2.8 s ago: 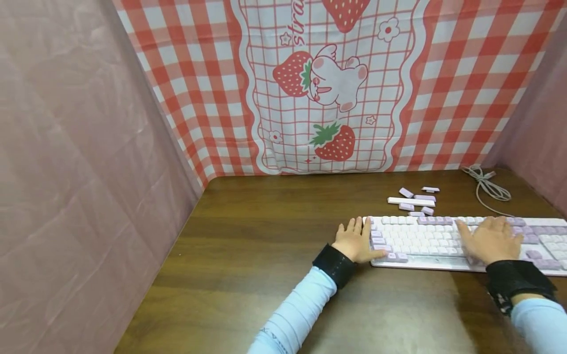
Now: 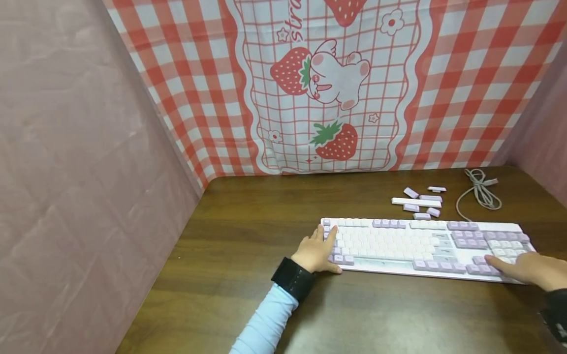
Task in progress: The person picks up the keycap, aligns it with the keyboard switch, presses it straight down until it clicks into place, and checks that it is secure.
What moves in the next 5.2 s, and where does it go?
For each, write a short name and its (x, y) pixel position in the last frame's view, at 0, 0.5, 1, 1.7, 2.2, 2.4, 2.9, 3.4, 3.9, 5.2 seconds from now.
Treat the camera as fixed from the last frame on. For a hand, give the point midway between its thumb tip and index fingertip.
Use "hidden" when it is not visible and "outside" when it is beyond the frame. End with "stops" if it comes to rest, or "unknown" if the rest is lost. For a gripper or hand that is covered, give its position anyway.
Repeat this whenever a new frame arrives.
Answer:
white and purple keyboard: (431, 250) (406, 247) (393, 247) (382, 248) (378, 247) (376, 248) (374, 248) stops
long white spacebar keycap: (416, 203) (416, 203) (416, 203) (416, 203) (416, 203) (416, 203) (416, 203) (416, 203) (416, 203) (397, 200)
left hand: (343, 247) (322, 246) (309, 247) (299, 248) (296, 248) unknown

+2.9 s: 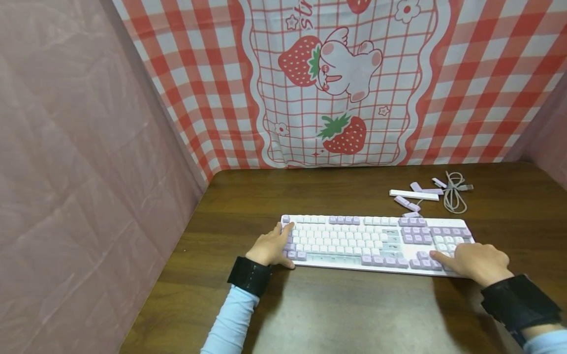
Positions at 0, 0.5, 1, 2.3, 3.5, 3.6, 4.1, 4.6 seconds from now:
long white spacebar keycap: (414, 195) (414, 195) (414, 195) (407, 196) (402, 193) (401, 193) (396, 193) (391, 196)
right hand: (450, 255) (456, 247) (439, 211) (433, 199) (425, 202) (424, 202) (420, 202) (414, 206)

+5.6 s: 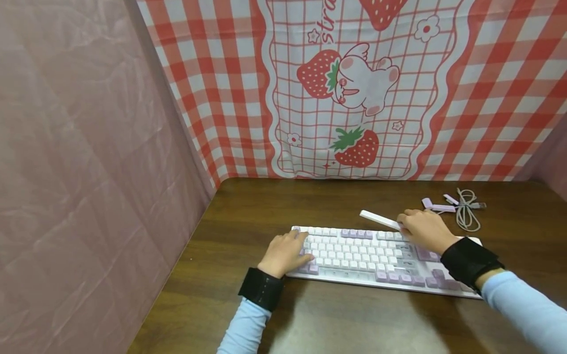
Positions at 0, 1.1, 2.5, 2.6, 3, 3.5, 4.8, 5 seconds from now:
long white spacebar keycap: (383, 220) (351, 250) (347, 269) stops
left hand: (315, 244) (338, 249) (333, 267) stops
right hand: (405, 227) (375, 254) (372, 272) (372, 273) (373, 272) (375, 273) stops

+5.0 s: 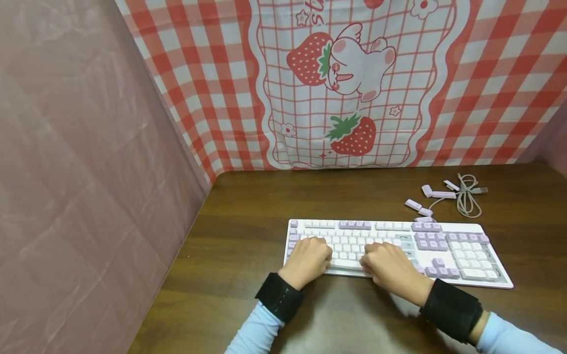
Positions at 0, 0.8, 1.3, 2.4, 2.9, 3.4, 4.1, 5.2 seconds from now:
left hand: (331, 261) (331, 263) (330, 263) (330, 260) (329, 260) (329, 260) (330, 260) (297, 249)
right hand: (375, 268) (376, 266) (371, 265) (370, 268) (365, 267) (363, 270) (369, 273) (382, 271)

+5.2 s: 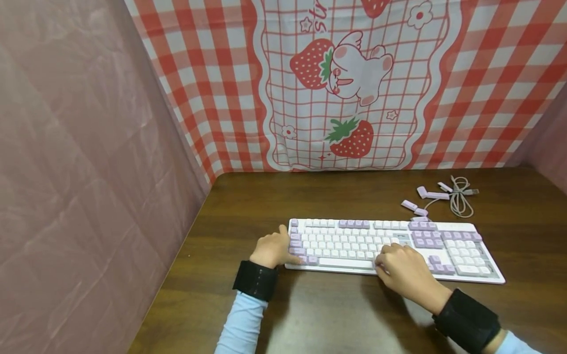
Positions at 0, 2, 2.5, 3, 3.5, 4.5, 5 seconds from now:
long purple shift keycap: (437, 196) (437, 196) (426, 198) (416, 200) (401, 207) (398, 213) (397, 229)

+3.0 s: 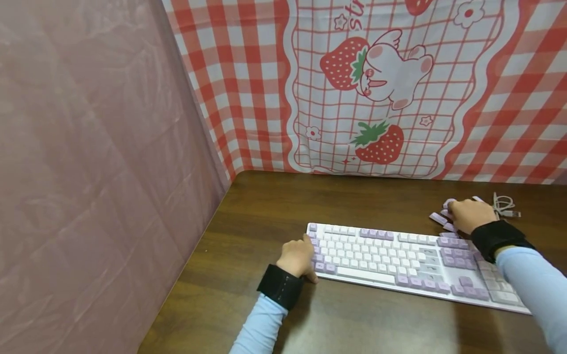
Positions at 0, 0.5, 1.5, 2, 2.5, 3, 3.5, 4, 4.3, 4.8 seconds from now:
long purple shift keycap: (447, 212) (430, 220) (430, 227) (431, 246) (447, 268) (448, 272) stops
right hand: (457, 217) (440, 220) (436, 227) (431, 244) (440, 261) (444, 269) (447, 274) stops

